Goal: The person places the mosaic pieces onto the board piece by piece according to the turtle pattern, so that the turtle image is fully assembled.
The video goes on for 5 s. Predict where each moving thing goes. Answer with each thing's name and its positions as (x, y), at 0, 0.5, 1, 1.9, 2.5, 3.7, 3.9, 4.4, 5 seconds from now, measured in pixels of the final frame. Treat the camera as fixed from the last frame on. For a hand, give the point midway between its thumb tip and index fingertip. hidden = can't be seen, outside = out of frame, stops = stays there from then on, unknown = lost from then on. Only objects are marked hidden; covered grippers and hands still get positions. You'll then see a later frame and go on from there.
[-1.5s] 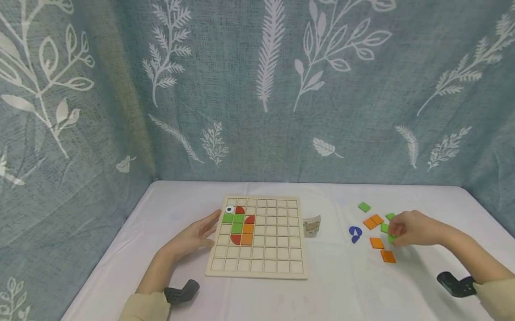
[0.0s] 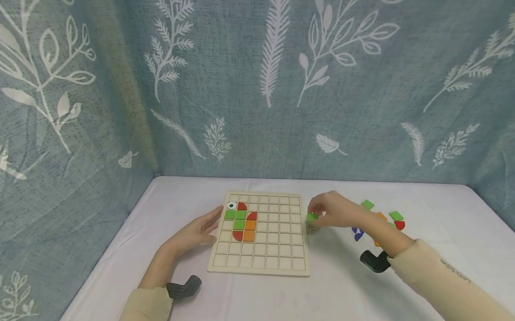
green square tile: (312, 218) (290, 219) (273, 221) (265, 214) stops
right hand: (299, 218) (277, 220) (260, 221) (252, 216) (251, 215) (250, 215) (249, 210) (254, 220) (269, 221)

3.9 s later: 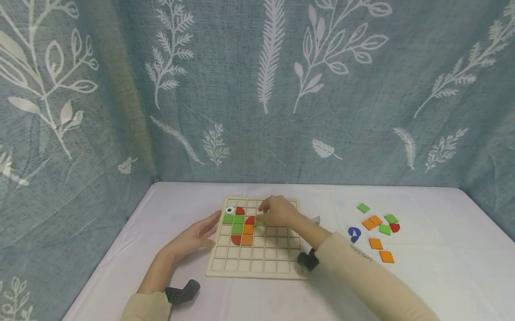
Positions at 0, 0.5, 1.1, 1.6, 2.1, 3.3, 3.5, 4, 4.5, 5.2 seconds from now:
orange square tile: (376, 243) (376, 243) (376, 243) (376, 243) (376, 243) (375, 241) (374, 240) (380, 234) (378, 236) (329, 222)
right hand: (247, 214) (252, 224) (267, 224) (310, 215) (350, 226) (358, 240) (358, 240) (360, 236) (359, 238) (315, 222)

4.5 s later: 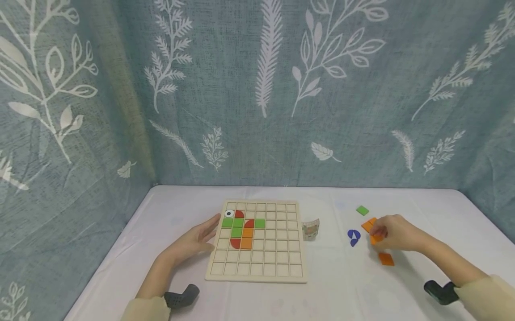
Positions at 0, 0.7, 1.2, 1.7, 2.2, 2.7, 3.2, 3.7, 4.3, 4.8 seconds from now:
orange square tile: (377, 239) (328, 225) (302, 223) (283, 224) (264, 229) (259, 232) stops
right hand: (358, 240) (314, 225) (289, 223) (270, 225) (251, 228) (247, 233) (247, 230) (247, 234) (246, 236) (251, 242)

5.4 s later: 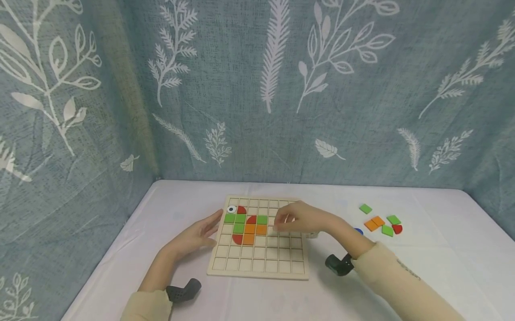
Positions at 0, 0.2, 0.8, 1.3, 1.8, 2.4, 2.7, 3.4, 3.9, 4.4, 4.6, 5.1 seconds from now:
right hand: (265, 227) (268, 226) (298, 226) (337, 227) (368, 226) (373, 227) (372, 228) (372, 231) (371, 228) (374, 231) (376, 235) (372, 236)

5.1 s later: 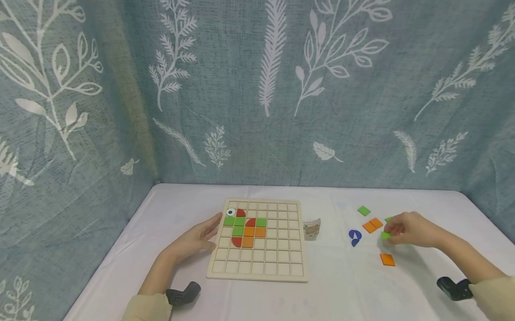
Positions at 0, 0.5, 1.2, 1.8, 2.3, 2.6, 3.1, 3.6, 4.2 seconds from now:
green square tile: (386, 235) (377, 233) (357, 231) (337, 227) (311, 226) (294, 231) (260, 239) stops
right hand: (370, 238) (361, 235) (342, 232) (323, 228) (298, 229) (281, 232) (249, 239) stops

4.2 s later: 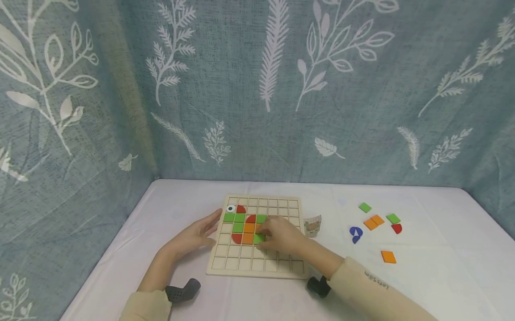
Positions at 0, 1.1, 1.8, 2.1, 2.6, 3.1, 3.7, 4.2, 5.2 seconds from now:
right hand: (247, 238) (256, 235) (289, 229) (307, 223) (339, 228) (361, 242) (367, 255) stops

